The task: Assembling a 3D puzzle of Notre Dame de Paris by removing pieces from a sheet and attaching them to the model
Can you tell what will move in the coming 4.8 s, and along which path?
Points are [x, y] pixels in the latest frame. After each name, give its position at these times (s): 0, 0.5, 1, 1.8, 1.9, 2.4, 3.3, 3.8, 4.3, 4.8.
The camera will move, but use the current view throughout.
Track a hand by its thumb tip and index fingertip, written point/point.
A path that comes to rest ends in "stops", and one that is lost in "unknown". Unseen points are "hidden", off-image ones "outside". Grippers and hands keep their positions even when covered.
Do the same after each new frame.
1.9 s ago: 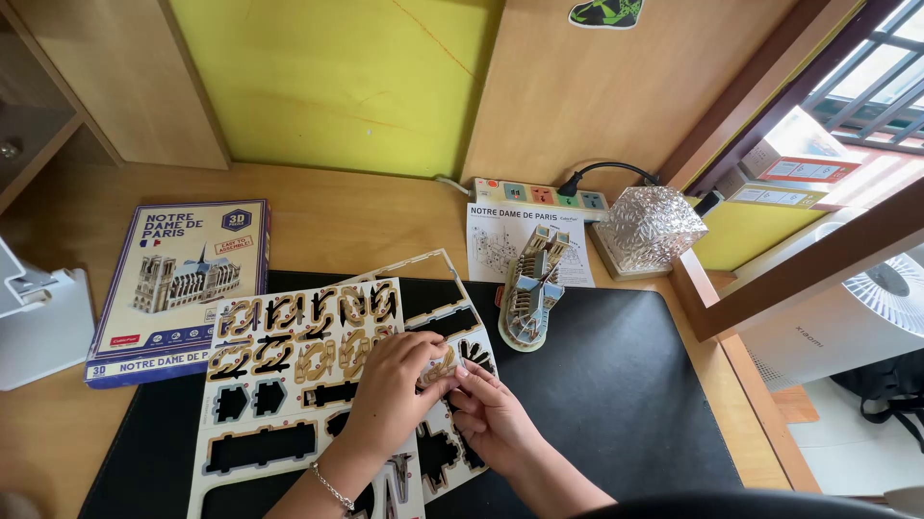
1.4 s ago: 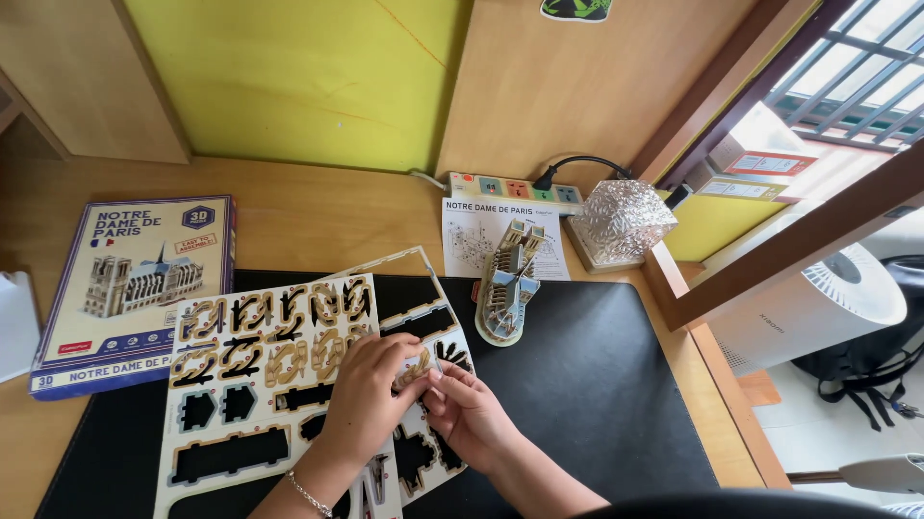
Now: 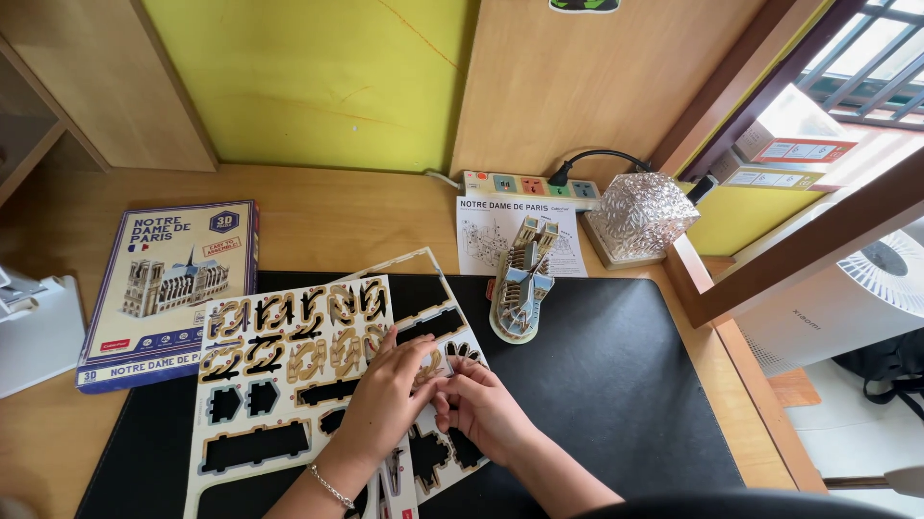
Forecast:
small tan puzzle piece: [430, 368] [432, 351] [434, 352] [436, 357] [437, 356] [441, 353] [446, 348] [439, 347] [439, 354] [438, 359]
left hand: [441, 380]/[437, 346] [442, 362]/[438, 321] [438, 376]/[431, 329] [442, 380]/[440, 331] [442, 380]/[441, 331] [445, 377]/[439, 335] [440, 369]/[437, 346] [422, 360]/[432, 347] [424, 372]/[430, 363] [421, 382]/[431, 368]
right hand: [438, 383]/[441, 377] [440, 344]/[440, 360] [437, 363]/[440, 365] [441, 365]/[442, 368] [442, 366]/[447, 371] [442, 361]/[440, 361] [445, 368]/[452, 363] [446, 347]/[440, 361] [442, 349]/[437, 363] [445, 355]/[440, 371]

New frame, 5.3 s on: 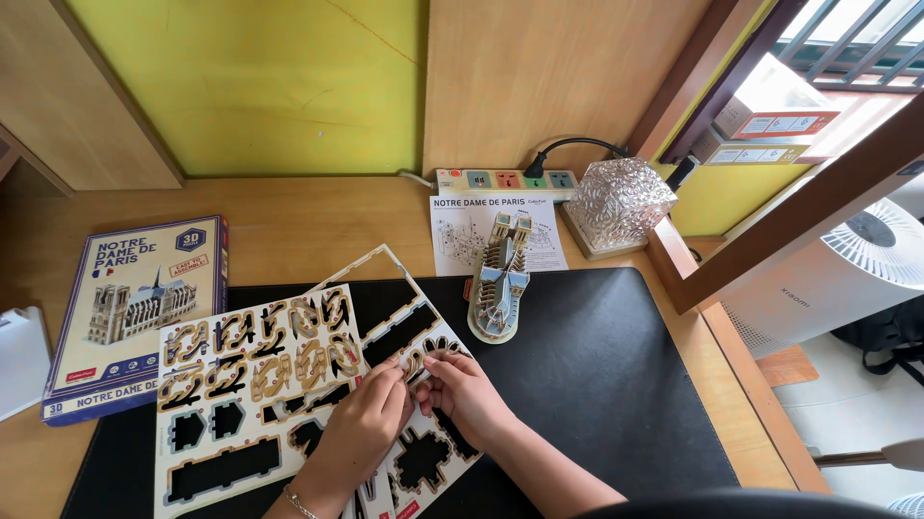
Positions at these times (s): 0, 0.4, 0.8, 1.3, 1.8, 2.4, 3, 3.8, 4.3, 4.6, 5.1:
small tan puzzle piece: [413, 365] [394, 392] [404, 364] [419, 359] [516, 359] [526, 312] [517, 315] [515, 321] [515, 319] stops
left hand: [405, 390]/[404, 388] [375, 361]/[374, 367] [385, 368]/[382, 363] [417, 379]/[413, 365] [505, 399]/[509, 377] [510, 344]/[464, 293] [509, 347]/[467, 297] stops
right hand: [425, 359]/[424, 366] [427, 382]/[427, 375] [407, 366]/[432, 395] [410, 393]/[410, 389] [511, 372]/[508, 381] [531, 317]/[530, 317] [521, 317]/[524, 320] [521, 323]/[520, 324] [516, 323]/[522, 307] [515, 315]/[519, 317] [516, 313]/[517, 317]

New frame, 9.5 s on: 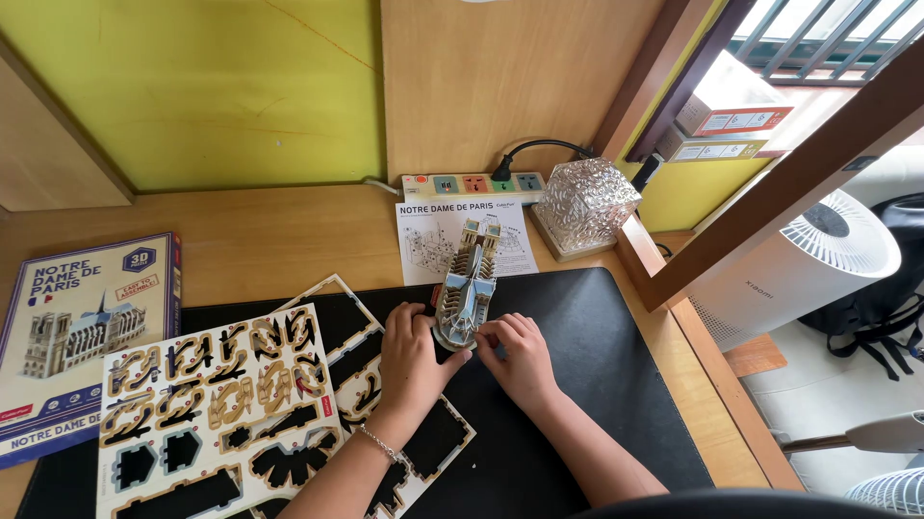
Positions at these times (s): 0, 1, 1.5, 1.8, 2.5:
white punch-out sheet with tan buttress pieces: [224, 443] [224, 443] [253, 451] [262, 444] [336, 424]
left hand: [465, 353]/[433, 324] [369, 406]/[316, 356] [356, 427]/[351, 380] [368, 427]/[367, 383] [257, 383]/[223, 347]
right hand: [477, 338]/[479, 337] [480, 372]/[472, 380] [370, 441]/[367, 412] [374, 437]/[363, 399] [406, 405]/[406, 356]

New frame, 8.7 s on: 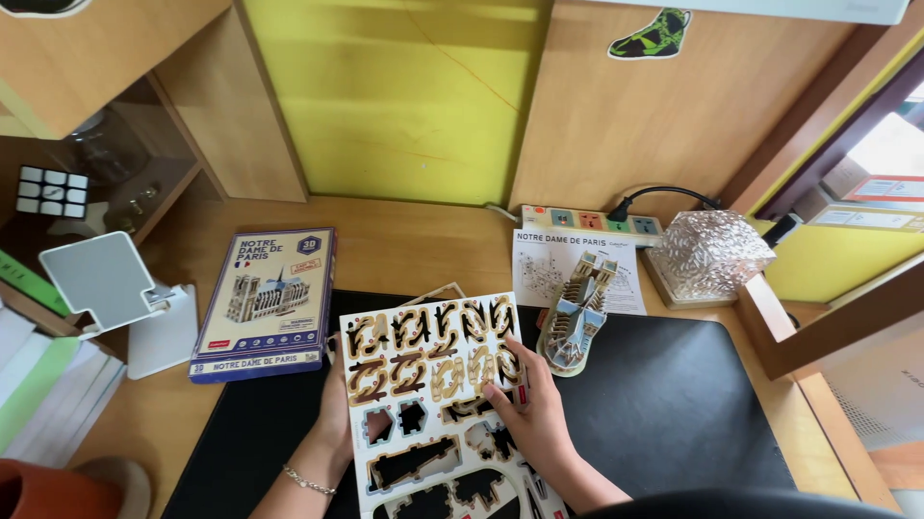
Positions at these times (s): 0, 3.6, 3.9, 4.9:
white punch-out sheet with tan buttress pieces: [445, 418] [423, 430] stops
right hand: [488, 386]/[507, 341] [489, 404]/[477, 393] [474, 396]/[473, 402] [473, 392]/[476, 404]

